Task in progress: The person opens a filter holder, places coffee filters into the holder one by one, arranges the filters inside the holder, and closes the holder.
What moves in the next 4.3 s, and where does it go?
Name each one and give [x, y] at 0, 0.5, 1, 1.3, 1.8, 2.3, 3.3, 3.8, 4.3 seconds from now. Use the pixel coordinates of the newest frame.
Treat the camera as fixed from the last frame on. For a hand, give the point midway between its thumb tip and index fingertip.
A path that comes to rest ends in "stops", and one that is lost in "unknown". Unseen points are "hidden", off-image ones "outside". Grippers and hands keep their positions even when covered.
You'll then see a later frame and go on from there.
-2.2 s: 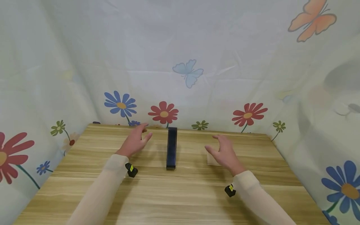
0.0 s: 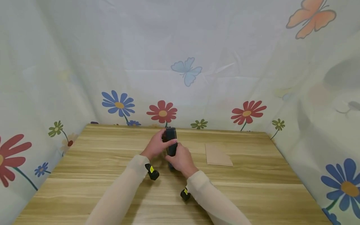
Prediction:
black filter holder with translucent hinged lid: [172, 147] [173, 152] [176, 159] [177, 165] [175, 172] [173, 173] [172, 174] [172, 176] [172, 177]
left hand: [178, 134] [177, 140] [177, 152] [172, 160] [171, 170] [169, 172] stops
right hand: [173, 150] [175, 155] [180, 163] [182, 170] [180, 173] [177, 175] [176, 175] [166, 163] [162, 163]

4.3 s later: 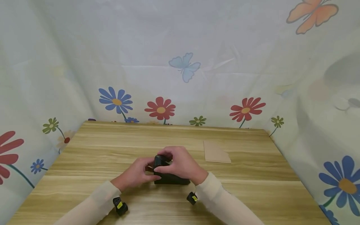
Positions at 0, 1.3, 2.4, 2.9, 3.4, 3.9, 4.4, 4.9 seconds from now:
right hand: [159, 161] [183, 156] [209, 159] [211, 161] [212, 163] [212, 164] [213, 164] [219, 146]

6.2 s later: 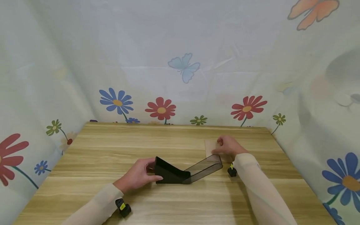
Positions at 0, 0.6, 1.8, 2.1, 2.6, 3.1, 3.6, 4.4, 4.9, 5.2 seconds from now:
brown paper coffee filter: [213, 149] [213, 149] [215, 149] [215, 148] [217, 146] [218, 144] [216, 140] [203, 141] [188, 150] [184, 154]
right hand: [216, 146] [217, 146] [216, 144] [217, 143] [221, 140] [220, 139] [219, 135] [206, 136] [192, 145] [187, 148]

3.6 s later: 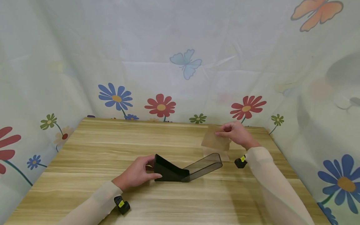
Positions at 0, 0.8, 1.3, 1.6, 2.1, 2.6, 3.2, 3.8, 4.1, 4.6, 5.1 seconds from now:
brown paper coffee filter: [215, 139] [203, 140] [188, 148] [184, 152] [176, 160] [172, 163] [169, 165] [167, 165] [166, 165] [169, 167] [174, 169]
right hand: [218, 134] [206, 135] [192, 143] [187, 147] [180, 156] [177, 161] [173, 166] [172, 168] [172, 169] [169, 170] [177, 157]

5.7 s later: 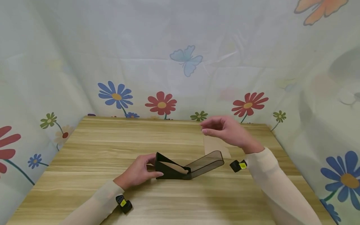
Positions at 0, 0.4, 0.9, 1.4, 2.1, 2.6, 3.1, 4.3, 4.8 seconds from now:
brown paper coffee filter: [215, 146] [215, 146] [215, 146] [210, 140] [209, 139] [213, 140] [215, 139] [218, 134] [218, 126]
right hand: [203, 129] [216, 126] [217, 139] [213, 141] [214, 141] [217, 141] [220, 138] [223, 134] [222, 132]

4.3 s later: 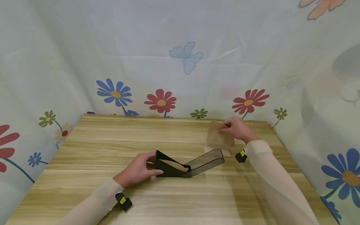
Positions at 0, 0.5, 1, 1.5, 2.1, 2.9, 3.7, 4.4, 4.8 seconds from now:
brown paper coffee filter: [218, 136] [217, 131] [212, 129] [199, 133] [186, 147] [177, 158] [173, 161] stops
right hand: [223, 132] [222, 131] [217, 128] [208, 133] [193, 147] [185, 158] [179, 163] [178, 167] [173, 167]

